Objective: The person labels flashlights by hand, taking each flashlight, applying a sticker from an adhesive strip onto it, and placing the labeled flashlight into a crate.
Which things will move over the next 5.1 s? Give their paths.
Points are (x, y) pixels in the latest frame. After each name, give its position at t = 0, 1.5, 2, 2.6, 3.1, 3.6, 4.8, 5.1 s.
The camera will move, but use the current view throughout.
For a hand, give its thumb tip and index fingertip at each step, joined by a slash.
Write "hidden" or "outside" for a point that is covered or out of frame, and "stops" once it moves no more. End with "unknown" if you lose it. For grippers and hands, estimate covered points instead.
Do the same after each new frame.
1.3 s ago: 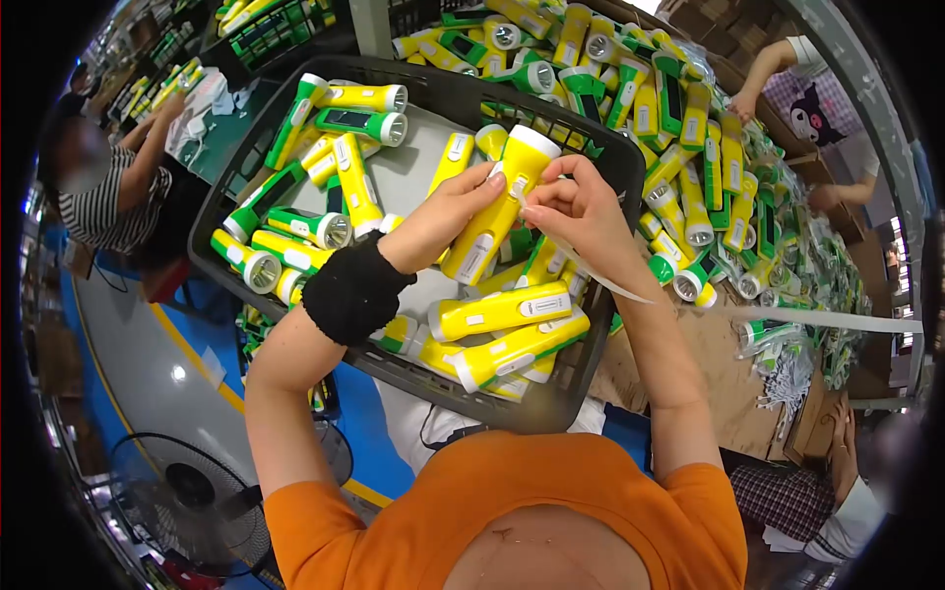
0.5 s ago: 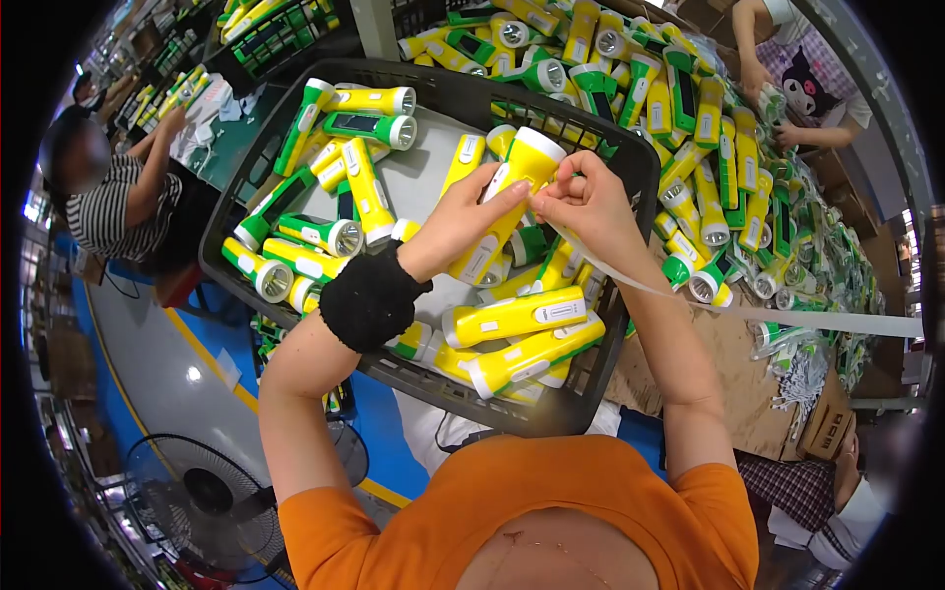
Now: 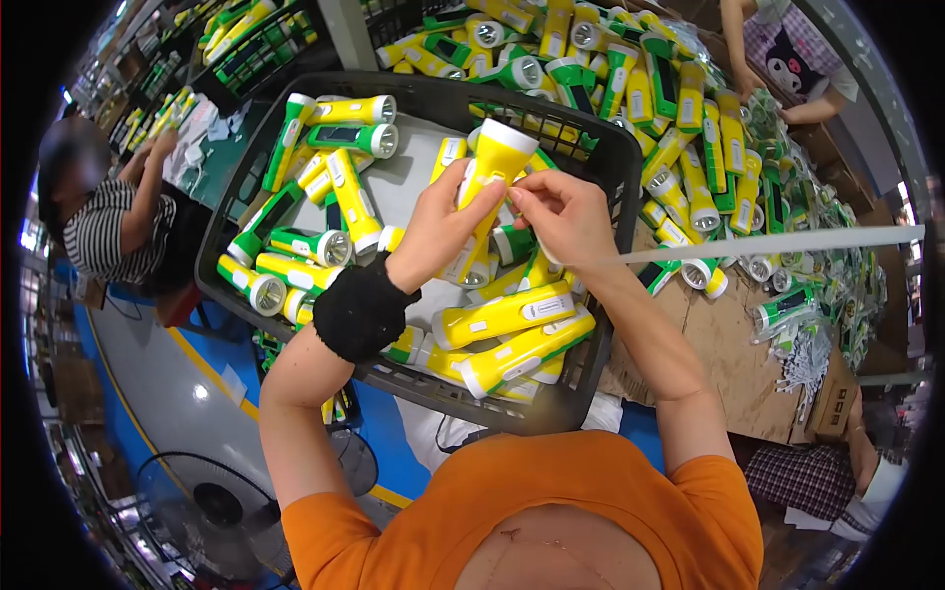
white adhesive sticker strip: (723, 246) (777, 341) (753, 348) (732, 277) (721, 240) (772, 233) (791, 293) (753, 208)
yellow and green flashlight: (351, 139) (352, 143) (478, 211) (493, 226) (487, 224) (569, 203) hidden hidden
left hand: (499, 191)/(490, 180) (364, 158)/(360, 127) (460, 154)/(504, 184) (499, 193)/(516, 191) (496, 188)/(509, 192) (567, 232)/(559, 175) (355, 130)/(353, 106) (370, 130)/(360, 101)
right hand: (512, 200)/(516, 197) (635, 281)/(640, 249) (529, 222)/(535, 164) (521, 208)/(544, 174) (521, 203)/(542, 179) (568, 217)/(569, 211) (656, 299)/(664, 277) (642, 223)/(640, 205)

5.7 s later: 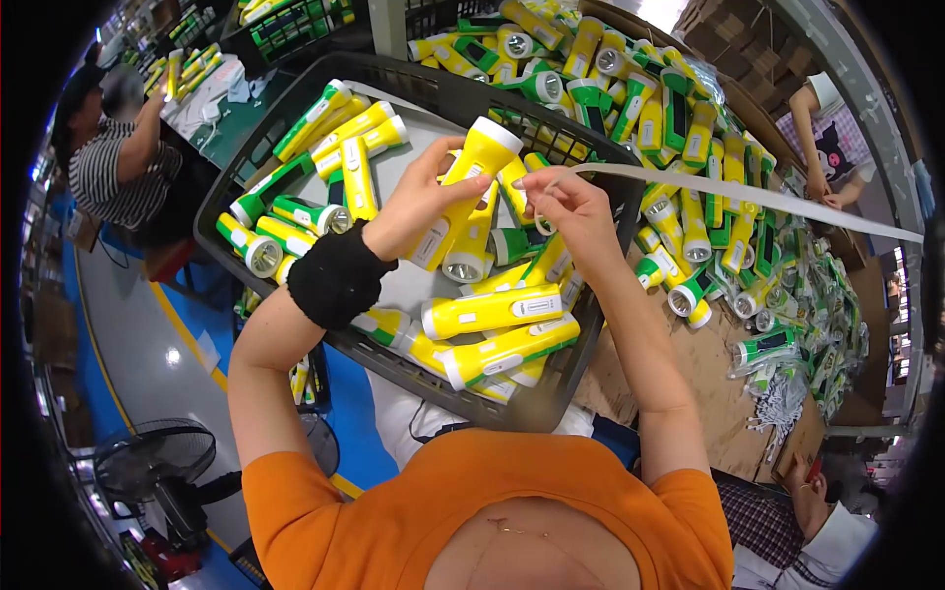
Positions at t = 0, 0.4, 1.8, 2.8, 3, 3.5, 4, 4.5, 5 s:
white adhesive sticker strip: (723, 189) (710, 169) (709, 222) (788, 387) (769, 389) (748, 393) (719, 392) (732, 378) (717, 342)
yellow and green flashlight: (462, 193) (462, 197) (476, 201) (725, 145) hidden hidden hidden hidden hidden
yellow and green flashlight: (359, 180) (359, 180) (359, 180) (359, 180) (359, 180) (359, 191) (487, 127) (550, 186) (510, 195)
left hand: (490, 176)/(485, 157) (484, 182)/(482, 163) (496, 191)/(490, 156) (712, 139)/(720, 129) (723, 120)/(725, 110) (374, 169)/(341, 151) (469, 128)/(465, 105) (518, 225)/(532, 188) (513, 191)/(527, 174)
right hand: (533, 193)/(523, 185) (505, 205)/(507, 187) (507, 197)/(516, 184) (662, 329)/(660, 324) (642, 337)/(644, 331) (663, 292)/(662, 280) (539, 249)/(539, 195) (565, 213)/(577, 192) (542, 197)/(559, 171)

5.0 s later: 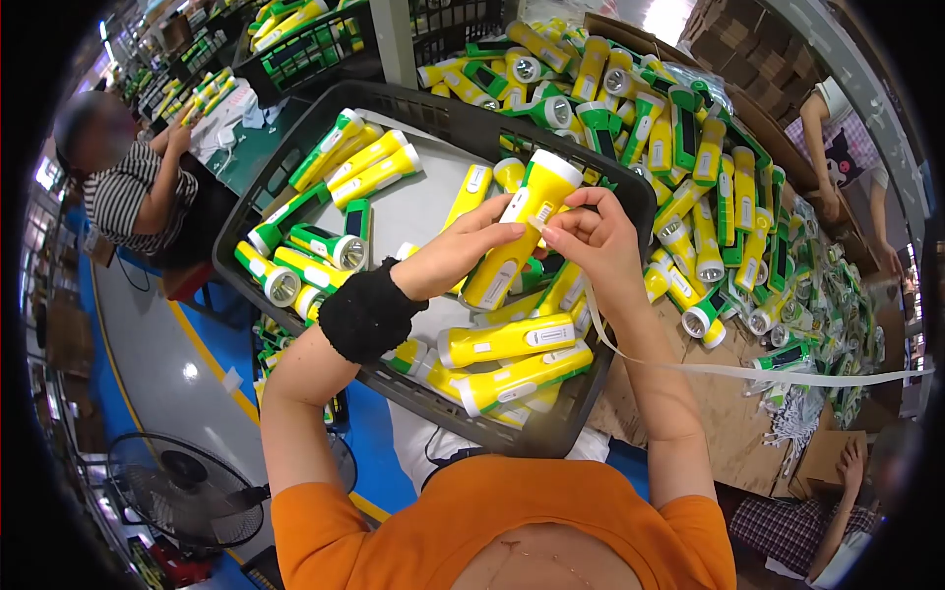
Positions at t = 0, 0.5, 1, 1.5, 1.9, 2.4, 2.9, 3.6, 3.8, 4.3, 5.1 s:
white adhesive sticker strip: (723, 370) (712, 378) (713, 351) (732, 384) (734, 486) (777, 431) (763, 409) (725, 420) (737, 410) (719, 395) (720, 393)
yellow and green flashlight: (520, 232) (513, 230) (509, 227) (513, 230) (703, 205) hidden hidden hidden hidden hidden hidden
yellow and green flashlight: (375, 176) (375, 176) (375, 176) (375, 176) (375, 176) (375, 176) (379, 177) (537, 261) (538, 257) (536, 250) (528, 247)
left hand: (522, 227)/(537, 208) (516, 232)/(523, 204) (523, 220)/(514, 209) (529, 226)/(517, 209) (696, 228)/(684, 190) (715, 138)/(709, 130) (384, 188)/(379, 166) (557, 277)/(550, 229) (550, 276)/(544, 219) (544, 270)/(542, 214) (534, 232)/(534, 219)
right hand: (551, 232)/(568, 205) (545, 226)/(563, 207) (530, 228)/(553, 212) (543, 234)/(546, 228) (672, 243)/(658, 244) (688, 340)/(691, 326) (648, 305)/(655, 284) (578, 263)/(597, 223) (569, 266)/(591, 233) (560, 257)/(568, 236) (563, 245)/(589, 226)

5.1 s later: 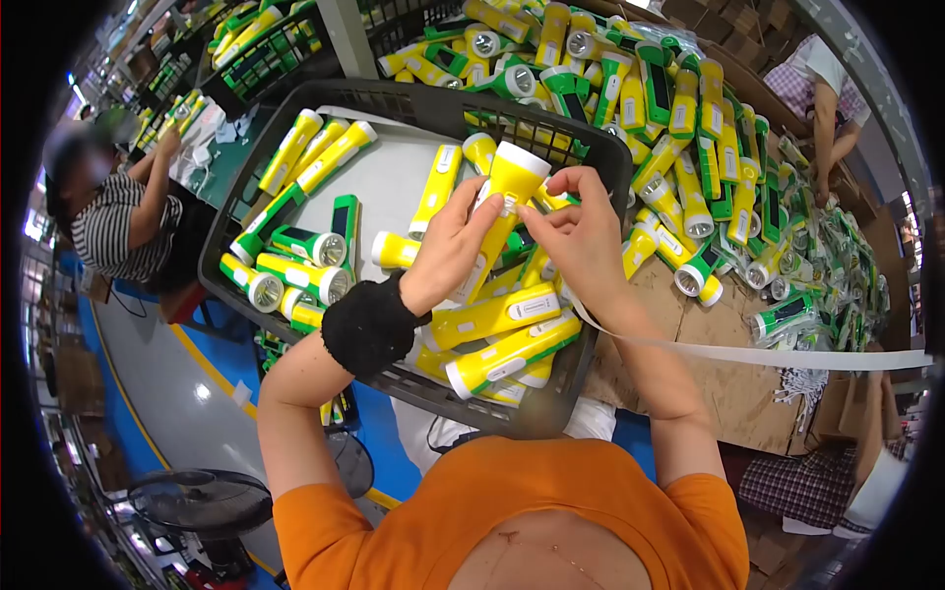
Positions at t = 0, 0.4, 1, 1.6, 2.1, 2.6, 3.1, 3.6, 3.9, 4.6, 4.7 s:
white adhesive sticker strip: (716, 353) (713, 332) (782, 404) (745, 365) (725, 399) (757, 377) (731, 365) (737, 356) (715, 353) (711, 328) (710, 348)
yellow and green flashlight: (493, 218) (494, 217) (703, 105) hidden hidden hidden hidden hidden hidden hidden hidden
yellow and green flashlight: (437, 189) (437, 189) (437, 189) (437, 189) (433, 166) (558, 186) (507, 217) (489, 214) (508, 215) stops
left hand: (498, 202)/(499, 190) (516, 216)/(500, 190) (689, 104)/(698, 96) (412, 163)/(387, 172) (454, 174)/(448, 168) (548, 290)/(554, 146) (540, 209)/(530, 172) (518, 204)/(515, 170) (527, 220)/(514, 158) (506, 199)/(502, 154) (502, 203)/(504, 152)
right hand: (530, 212)/(555, 188) (531, 217)/(530, 215) (672, 304)/(670, 290) (642, 290)/(641, 279) (581, 250)/(583, 209) (612, 224)/(612, 180) (566, 228)/(573, 194) (541, 226)/(551, 181) (539, 214)/(553, 180) (531, 206)/(552, 178) (532, 208)/(553, 179)

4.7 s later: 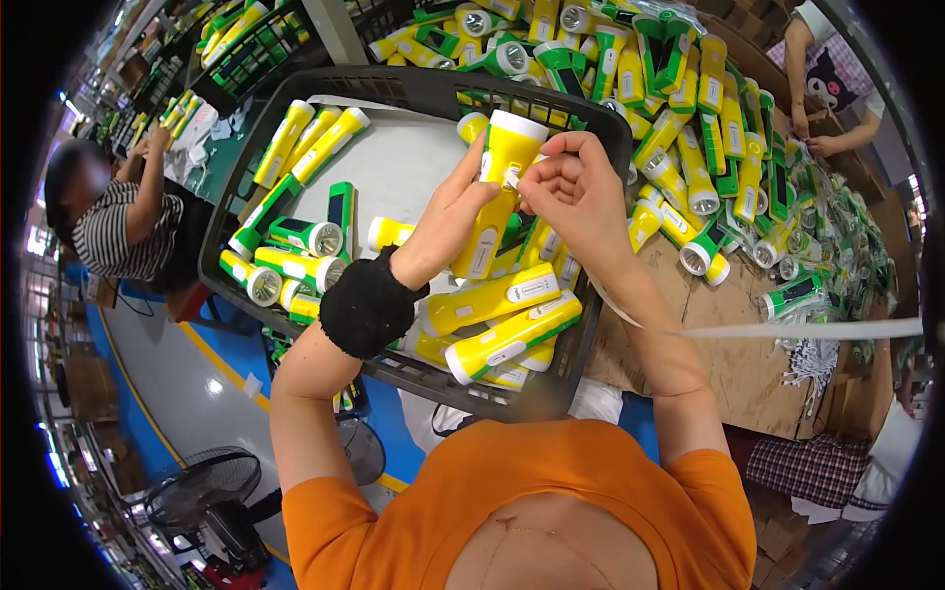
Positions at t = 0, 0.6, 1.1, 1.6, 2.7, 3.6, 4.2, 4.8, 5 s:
white adhesive sticker strip: (716, 332) (719, 324) (719, 324) (718, 315) (712, 316) (711, 326) (735, 347) (793, 459) (788, 394)
yellow and green flashlight: (496, 195) (495, 197) (493, 199) (492, 201) (493, 204) (492, 202) (590, 204) (776, 106) hidden
left hand: (493, 183)/(494, 130) (502, 194)/(499, 135) (489, 191)/(500, 140) (489, 191)/(499, 143) (504, 186)/(499, 149) (505, 180)/(504, 162) (580, 226)/(556, 148) (765, 91)/(766, 83) (683, 124)/(684, 99)
right hand: (524, 187)/(546, 156) (520, 190)/(539, 155) (517, 191)/(534, 154) (516, 192)/(530, 156) (517, 191)/(531, 162) (525, 188)/(526, 176) (555, 186)/(551, 178) (687, 338)/(687, 323) (661, 315)/(660, 310)

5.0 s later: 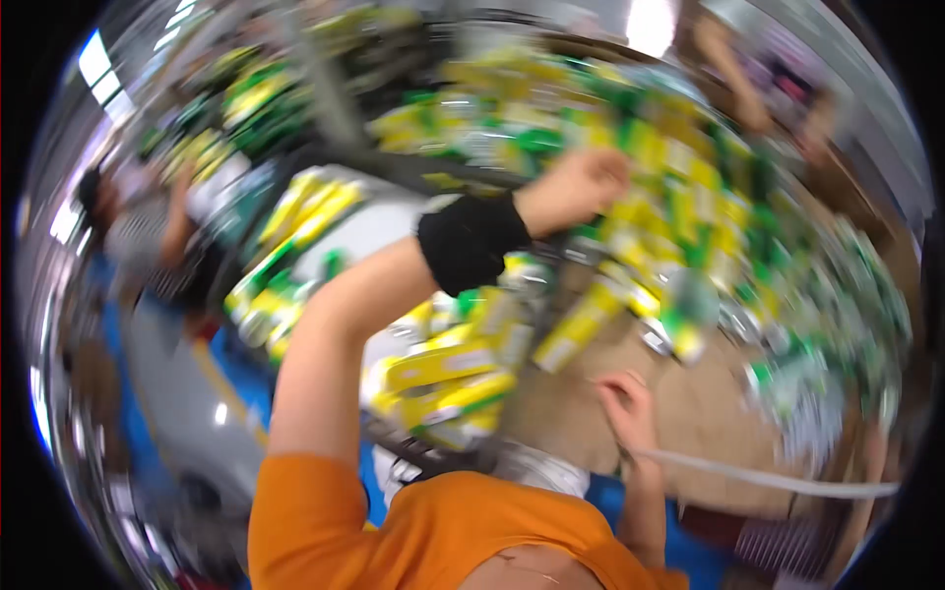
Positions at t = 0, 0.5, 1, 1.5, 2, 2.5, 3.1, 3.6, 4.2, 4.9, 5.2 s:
white adhesive sticker strip: (746, 475) (649, 429) (613, 461) (670, 492) (660, 441) (637, 435) (652, 425) (643, 435) (637, 418) (611, 446) (611, 426)
yellow and green flashlight: (328, 283) (328, 283) (343, 287) (413, 212) (478, 282) (438, 282) (425, 277) (396, 272) (407, 273) (396, 272) (397, 271)
left hand: (615, 196)/(623, 169) (321, 261)/(312, 252) (378, 276)/(373, 255) (377, 204)/(395, 207) (472, 309)/(504, 280) (468, 299)/(477, 266) (456, 288)/(463, 254) (446, 271)/(445, 246) (458, 282)/(457, 253) (445, 269)/(439, 247) (444, 265)/(441, 248)
right hand: (602, 392)/(600, 386) (576, 385)/(576, 379) (605, 366)/(609, 352) (529, 343)/(533, 324) (522, 306)/(529, 285) (485, 299)/(510, 265) (476, 279)/(499, 260) (483, 289)/(501, 263) (475, 294)/(489, 260) (492, 275)/(497, 255) (480, 283)/(486, 261)

